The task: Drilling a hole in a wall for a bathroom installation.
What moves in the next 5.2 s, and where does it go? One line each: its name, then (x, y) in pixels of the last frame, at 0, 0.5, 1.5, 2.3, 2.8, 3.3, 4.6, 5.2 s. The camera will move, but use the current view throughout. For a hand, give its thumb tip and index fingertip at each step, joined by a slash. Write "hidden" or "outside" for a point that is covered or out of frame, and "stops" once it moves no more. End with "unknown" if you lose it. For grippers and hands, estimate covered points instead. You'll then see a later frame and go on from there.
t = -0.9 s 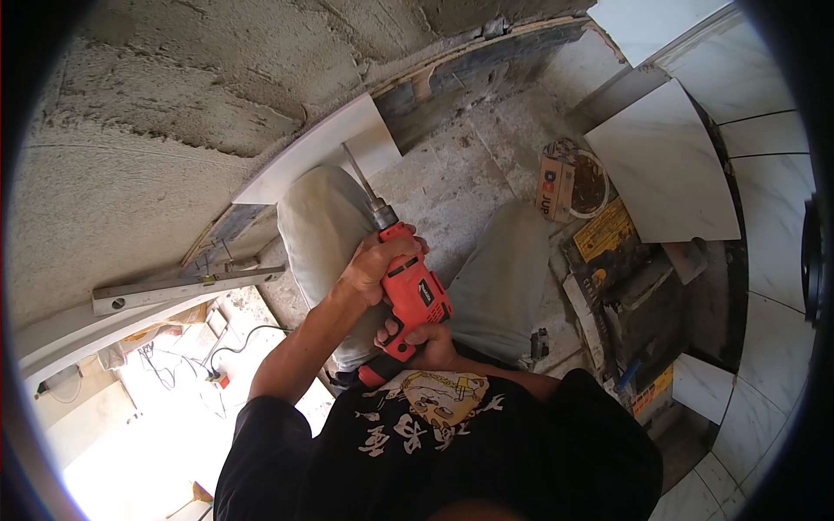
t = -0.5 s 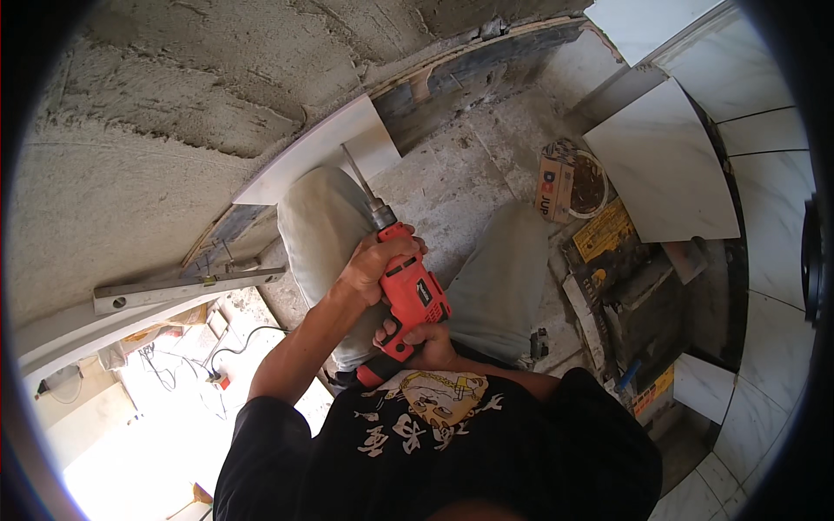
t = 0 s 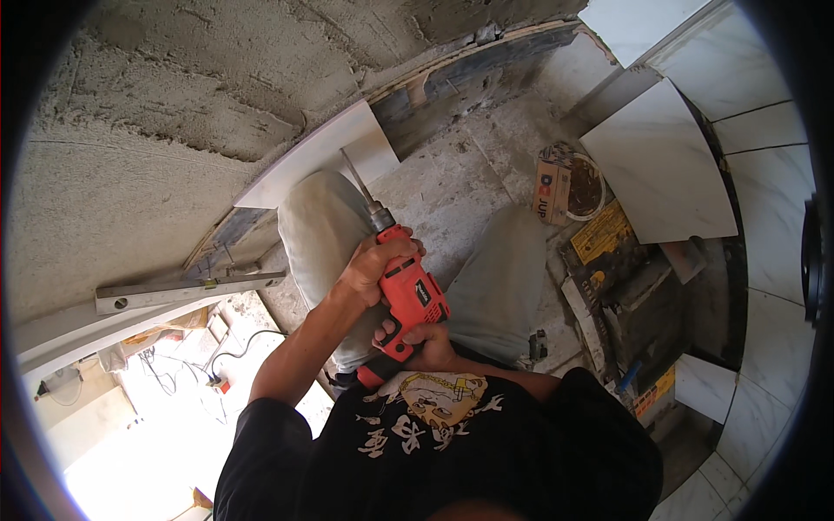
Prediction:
red electric drill: (408, 281) (409, 281) (409, 282) (410, 284) (413, 281) (423, 315) (366, 317) (355, 321)
black power cord with chuck key: (254, 333) (254, 333) (254, 333) (254, 333) (254, 333) (254, 333) (316, 335) (218, 321)
left hand: (410, 246)/(410, 233) (413, 248)/(411, 234) (413, 244)/(413, 236) (415, 241)/(414, 235) (414, 239)/(414, 230) (422, 302)/(422, 268) (314, 329)/(311, 331) (220, 318)/(230, 315)
right hand: (409, 340)/(388, 307) (411, 339)/(390, 308) (413, 342)/(390, 307) (417, 340)/(391, 306) (419, 337)/(393, 303) (431, 343)/(430, 307) (369, 361)/(361, 317) (356, 356)/(346, 305)

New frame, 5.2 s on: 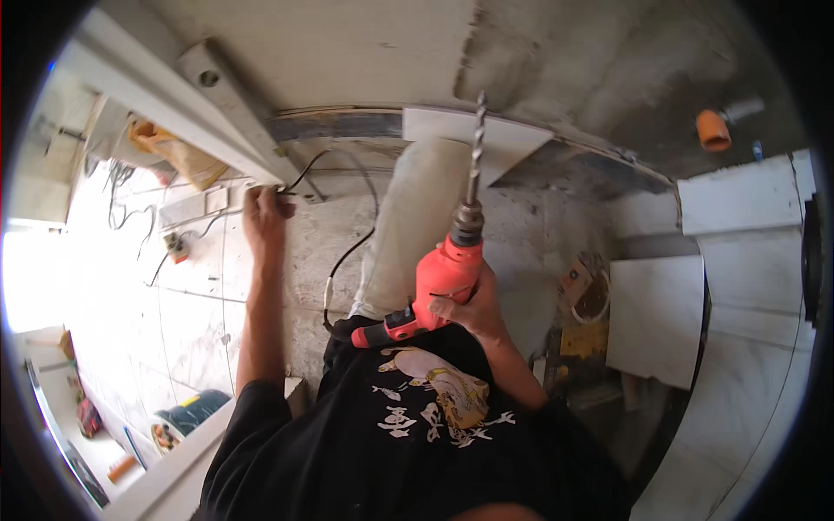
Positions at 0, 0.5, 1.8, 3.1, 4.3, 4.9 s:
red electric drill: (448, 275) (435, 261) (420, 319) (409, 326) (255, 292) (268, 288)
white notched wall tile: (485, 138) (485, 138) (481, 150) (480, 158) stops
black power cord with chuck key: (297, 182) (290, 192) (331, 282) (331, 282) (295, 221) (281, 208)
left hand: (266, 186)/(276, 191) (295, 199)/(297, 202) (446, 125)/(444, 116) (423, 146)/(426, 140) (232, 284)/(253, 270) (253, 269)/(262, 250)
right hand: (432, 305)/(442, 258) (425, 269)/(431, 245) (408, 337)/(418, 296) (394, 350)/(402, 309) (311, 226)/(310, 223) (296, 219)/(296, 211)

